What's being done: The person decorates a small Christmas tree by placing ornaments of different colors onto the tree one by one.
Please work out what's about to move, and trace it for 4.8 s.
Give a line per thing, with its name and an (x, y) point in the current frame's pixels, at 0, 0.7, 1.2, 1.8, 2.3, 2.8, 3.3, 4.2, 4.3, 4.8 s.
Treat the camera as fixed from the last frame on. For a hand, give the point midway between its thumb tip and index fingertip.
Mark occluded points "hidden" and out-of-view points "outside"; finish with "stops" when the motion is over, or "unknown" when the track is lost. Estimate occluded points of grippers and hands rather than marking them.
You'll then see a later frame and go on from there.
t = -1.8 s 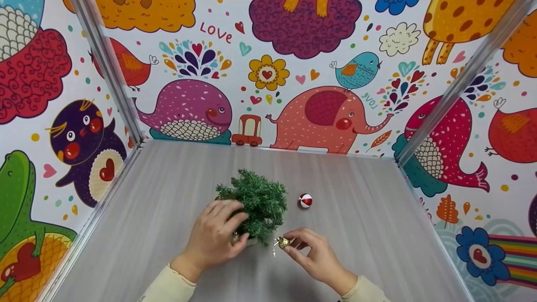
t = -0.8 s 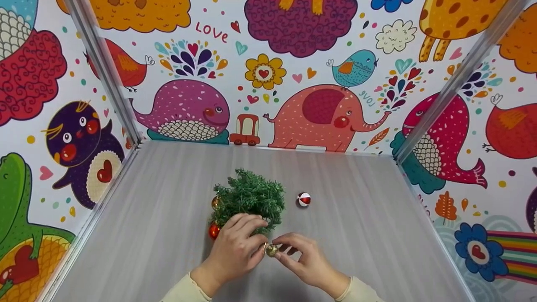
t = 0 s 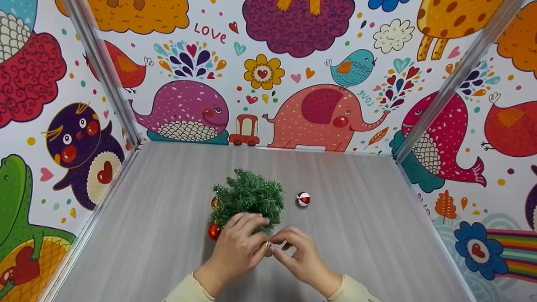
small gold ball ornament: (268, 249) (263, 255) (262, 251) (264, 245) (261, 246) stops
left hand: (267, 245) (259, 252) (256, 247) (256, 243) (255, 245) (256, 246) (256, 247) (254, 238) (250, 233) (246, 221)
right hand: (270, 250) (270, 254) (268, 248) (267, 242) (265, 245) (265, 246) (265, 245) (270, 243) (271, 243) (284, 243)

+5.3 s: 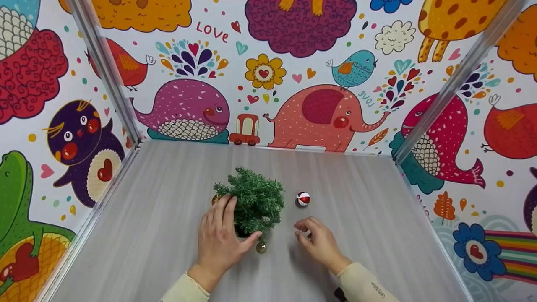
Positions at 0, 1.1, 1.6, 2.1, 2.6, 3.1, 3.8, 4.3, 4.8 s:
red and white ball ornament: (302, 199) (304, 199) (304, 198) (303, 199) (303, 199) (303, 199) (305, 199) (302, 202) (292, 215)
right hand: (296, 233) (304, 203) (303, 203) (303, 203) (303, 203) (302, 202) (303, 203) (302, 207) (292, 221)

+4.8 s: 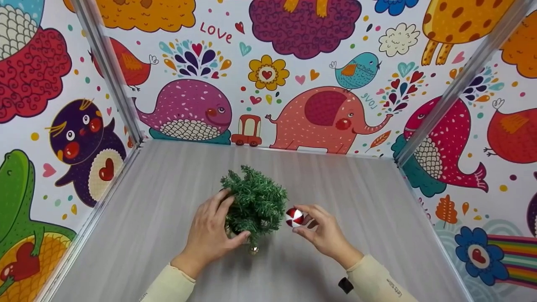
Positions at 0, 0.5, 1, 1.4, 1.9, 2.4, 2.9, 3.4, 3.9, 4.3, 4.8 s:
red and white ball ornament: (294, 217) (280, 228) (271, 231) (268, 230) (265, 230) (267, 234) (260, 249) (246, 253) (249, 251) (248, 254) (246, 255)
left hand: (243, 219) (242, 219) (243, 219) (243, 219) (252, 241) (242, 239) (245, 237) stops
right hand: (294, 223) (280, 234) (271, 237) (268, 234) (267, 234) (267, 238) (263, 249) (261, 243) (251, 246) stops

